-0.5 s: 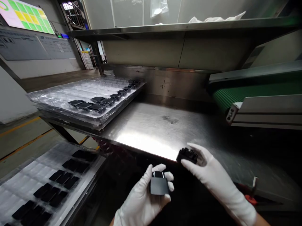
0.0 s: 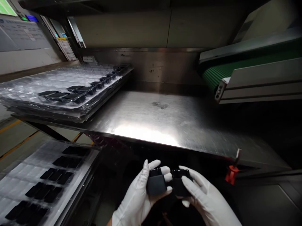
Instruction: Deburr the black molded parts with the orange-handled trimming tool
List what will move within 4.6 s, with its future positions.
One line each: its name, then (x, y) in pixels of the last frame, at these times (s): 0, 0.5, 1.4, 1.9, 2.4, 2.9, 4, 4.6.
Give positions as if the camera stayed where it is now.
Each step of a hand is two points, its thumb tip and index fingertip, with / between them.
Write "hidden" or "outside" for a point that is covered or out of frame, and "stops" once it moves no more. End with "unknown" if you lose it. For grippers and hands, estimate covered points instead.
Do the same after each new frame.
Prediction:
black molded plastic part: (156, 183) (166, 194) (166, 201) (165, 202) (168, 204) (171, 204) (167, 198) (171, 195)
black molded plastic part: (181, 182) (190, 196) (177, 201) (176, 205) (178, 206) (181, 201) (185, 202) (202, 183)
left hand: (148, 161)/(157, 162) (165, 174)/(168, 173) (161, 175)/(171, 180) (164, 179)/(175, 184) (162, 178)/(175, 184) (168, 185)/(169, 182) (173, 193)/(166, 183) (180, 199)/(171, 181)
right hand: (184, 174)/(178, 167) (192, 191)/(184, 180) (182, 213)/(175, 188) (181, 225)/(176, 195) (183, 207)/(179, 196) (183, 208)/(185, 198) (188, 209)/(193, 197) (202, 186)/(203, 178)

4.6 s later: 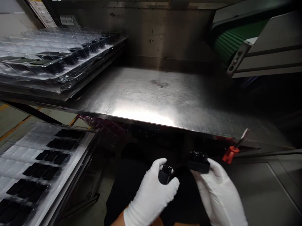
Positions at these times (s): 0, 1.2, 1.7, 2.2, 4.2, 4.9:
black molded plastic part: (165, 175) (157, 163) (163, 171) (159, 171) (156, 169) (156, 176)
black molded plastic part: (199, 163) (199, 113) stops
orange-handled tool with metal tip: (230, 154) (230, 154) (230, 154) (267, 187) (187, 184) (186, 188)
left hand: (175, 178)/(167, 161) (153, 152)/(162, 153) (163, 162)/(166, 158) (161, 165)/(161, 160) (160, 179)/(161, 167) (165, 164)/(161, 171)
right hand: (199, 166)/(200, 158) (238, 159)/(248, 158) (211, 153)/(232, 143) (238, 174)/(251, 156) (196, 193)/(195, 191) (198, 197)/(195, 194)

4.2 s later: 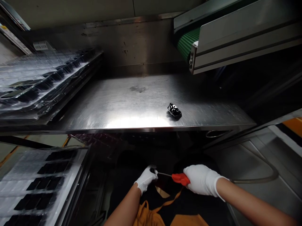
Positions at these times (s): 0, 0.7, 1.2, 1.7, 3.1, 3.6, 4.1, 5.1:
black molded plastic part: (153, 171) (153, 178) (157, 181) (154, 180) hidden (149, 172) stops
orange-handled tool with metal tip: (181, 179) (180, 184) (184, 186) (184, 185) (180, 182) (178, 184) (178, 186) (175, 190)
left hand: (158, 180)/(158, 169) (160, 165)/(158, 172) (163, 173)/(158, 175) (162, 175)/(158, 173) unknown
right hand: (189, 186)/(189, 184) (191, 190)/(189, 187) (196, 191)/(193, 187) (196, 190)/(193, 187) (190, 189)/(188, 186) (190, 190)/(187, 187) (190, 191)/(187, 187) (191, 196)/(186, 192)

